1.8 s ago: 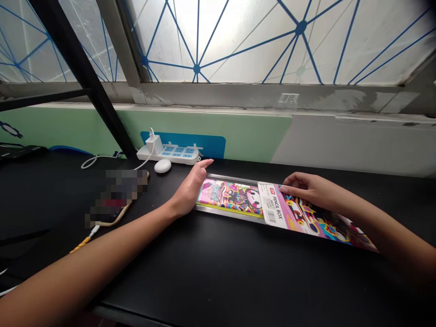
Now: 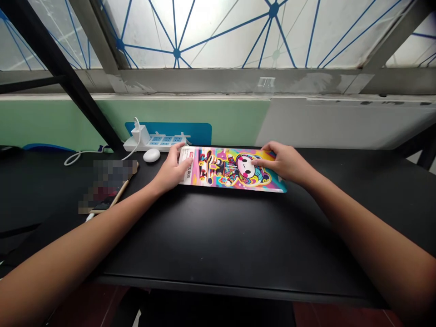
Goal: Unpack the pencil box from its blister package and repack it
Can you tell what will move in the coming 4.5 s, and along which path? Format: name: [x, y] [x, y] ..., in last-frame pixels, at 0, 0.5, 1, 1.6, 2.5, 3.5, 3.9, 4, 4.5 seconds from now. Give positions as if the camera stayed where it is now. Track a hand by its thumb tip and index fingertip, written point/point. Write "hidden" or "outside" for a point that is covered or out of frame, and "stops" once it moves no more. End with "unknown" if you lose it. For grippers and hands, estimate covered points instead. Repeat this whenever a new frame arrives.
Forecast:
colorful printed backing card: [230, 169] [235, 160] [230, 175] [229, 189] stops
clear plastic blister tray: hidden hidden [231, 166] [229, 177] stops
green cartoon pencil box: hidden hidden [232, 163] [226, 174] stops
left hand: [193, 157]/[187, 144] [198, 160]/[190, 157] [194, 175]/[189, 167] [201, 190]/[206, 161] [197, 174]/[206, 164] [184, 153]/[185, 148] [187, 157]/[186, 143] [190, 156]/[195, 154] [199, 186]/[202, 161]
right hand: [250, 161]/[263, 156] [258, 154]/[276, 146] [264, 175]/[256, 154] [256, 194]/[248, 171] [250, 189]/[250, 173] [249, 188]/[248, 171] [250, 189]/[248, 171] [250, 189]/[248, 171] [255, 175]/[254, 163]

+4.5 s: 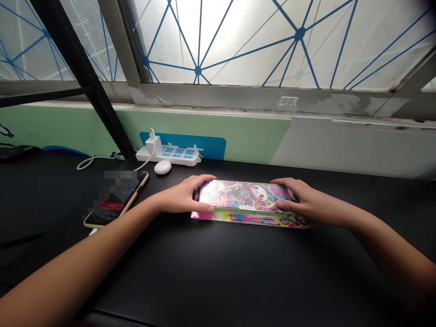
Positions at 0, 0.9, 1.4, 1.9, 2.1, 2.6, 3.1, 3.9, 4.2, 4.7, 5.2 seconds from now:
colorful printed backing card: [245, 216] [253, 223] [254, 231] [254, 202] [245, 186] [242, 184] [246, 194] [256, 199] stops
clear plastic blister tray: [245, 202] [253, 207] [254, 214] [254, 209] [245, 196] [241, 195] [241, 209] hidden hidden hidden hidden
green cartoon pencil box: [242, 197] [252, 203] [255, 210] [254, 209] [246, 195] [244, 194] [240, 209] hidden hidden hidden hidden
left hand: [212, 209]/[215, 179] [215, 203]/[214, 178] [218, 204]/[215, 182] [216, 186]/[212, 178] [218, 191]/[213, 185] [201, 171]/[206, 177] [204, 168]/[202, 176] [204, 180]/[203, 173] [207, 178]/[204, 179] [204, 179]/[205, 179] [206, 176]/[201, 182]
right hand: [275, 201]/[271, 185] [275, 213]/[279, 198] [274, 215]/[275, 201] [277, 219]/[276, 190] [273, 208]/[273, 194] [272, 207]/[261, 196] [275, 208]/[257, 194] [284, 218]/[262, 195] [278, 217]/[263, 200] stops

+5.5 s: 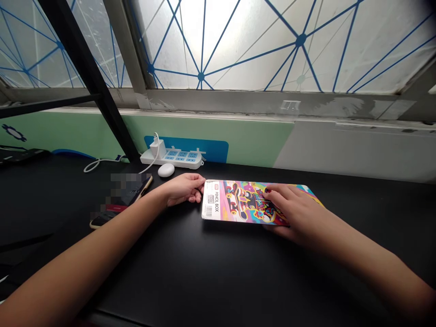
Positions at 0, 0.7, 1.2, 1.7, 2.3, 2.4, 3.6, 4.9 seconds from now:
colorful printed backing card: [261, 203] [263, 203] [259, 202] [288, 206] [340, 226] [339, 225] [302, 228] [258, 264]
clear plastic blister tray: hidden hidden hidden [214, 200] [245, 203] [244, 202] [252, 201] [252, 201]
left hand: [211, 179]/[204, 186] [209, 179]/[202, 186] [209, 179]/[202, 188] [205, 179]/[201, 188] [200, 179]/[192, 187] [199, 178]/[192, 184] [231, 191]/[232, 197] [232, 196]/[230, 200]
right hand: [269, 221]/[260, 199] [226, 221]/[222, 195] [202, 222]/[207, 187] [237, 222]/[230, 189] [306, 228]/[288, 204] [302, 227]/[286, 203] [304, 251]/[270, 232] [191, 300]/[194, 242]

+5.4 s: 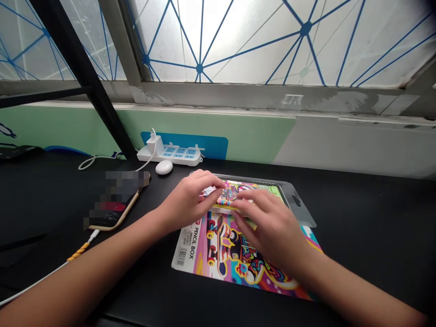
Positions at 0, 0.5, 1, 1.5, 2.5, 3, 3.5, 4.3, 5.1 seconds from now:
green cartoon pencil box: [242, 195] [243, 194] [246, 195] [248, 198] [253, 190] [255, 272] [261, 262] [274, 270] [279, 272]
left hand: [221, 191]/[225, 191] [221, 196]/[222, 182] [221, 197]/[222, 183] [238, 218]/[247, 194] [249, 276]/[267, 290] [209, 281]/[228, 261] [204, 282]/[216, 220] [205, 280]/[209, 221] [214, 272]/[216, 242]
right hand: [235, 211]/[231, 207] [257, 205]/[255, 184] [257, 206]/[256, 186] [258, 207]/[262, 185] [293, 206]/[276, 185] [318, 297]/[294, 270] [304, 288]/[295, 241] [335, 249]/[310, 241] [315, 253]/[305, 248]

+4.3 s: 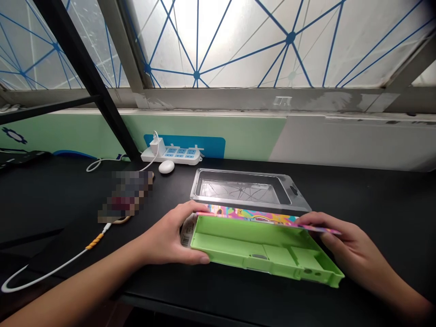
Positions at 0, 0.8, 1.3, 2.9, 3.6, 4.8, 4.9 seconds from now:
green cartoon pencil box: [262, 245] [267, 248] [261, 239] [263, 237] [262, 228] [245, 185] [243, 186]
left hand: [206, 259]/[209, 212] [214, 252]/[216, 229] [209, 266]/[211, 206] [206, 242]/[216, 210] [208, 242]/[205, 187] [220, 202]/[229, 182] [210, 195]/[224, 183]
right hand: [317, 230]/[299, 227] [301, 235]/[294, 232] [294, 223]/[290, 224] [324, 274]/[314, 228] [308, 248]/[312, 206] [262, 243]/[252, 221] [256, 249]/[246, 221]

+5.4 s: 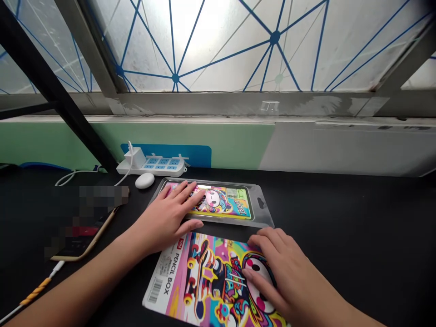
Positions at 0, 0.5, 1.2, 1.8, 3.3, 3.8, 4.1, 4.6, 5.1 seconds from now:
colorful printed backing card: [230, 286] [302, 288] [329, 265] [337, 251] [349, 258] [336, 259] [324, 267] [321, 275] [326, 268]
clear plastic blister tray: [213, 203] [206, 212] [207, 227] [208, 230] [207, 230] [208, 230] [211, 233] [231, 239] [239, 246]
green cartoon pencil box: [207, 201] [203, 211] [203, 225] [204, 227] [203, 228] [203, 228] [207, 232] [221, 238] [226, 244]
left hand: [201, 219]/[204, 190] [195, 217]/[202, 206] [206, 229]/[211, 207] [199, 232]/[208, 208] [202, 240]/[210, 210] [203, 240]/[211, 211] [212, 247]/[216, 213] [168, 188]/[185, 188] [165, 198]/[195, 191]
right hand: [245, 266]/[247, 249] [287, 229]/[305, 240] [272, 220]/[291, 235] [285, 211]/[301, 224] [297, 206]/[312, 219] [289, 207]/[306, 223] [282, 210]/[301, 228] [277, 222]/[285, 230] [292, 236]/[282, 208]

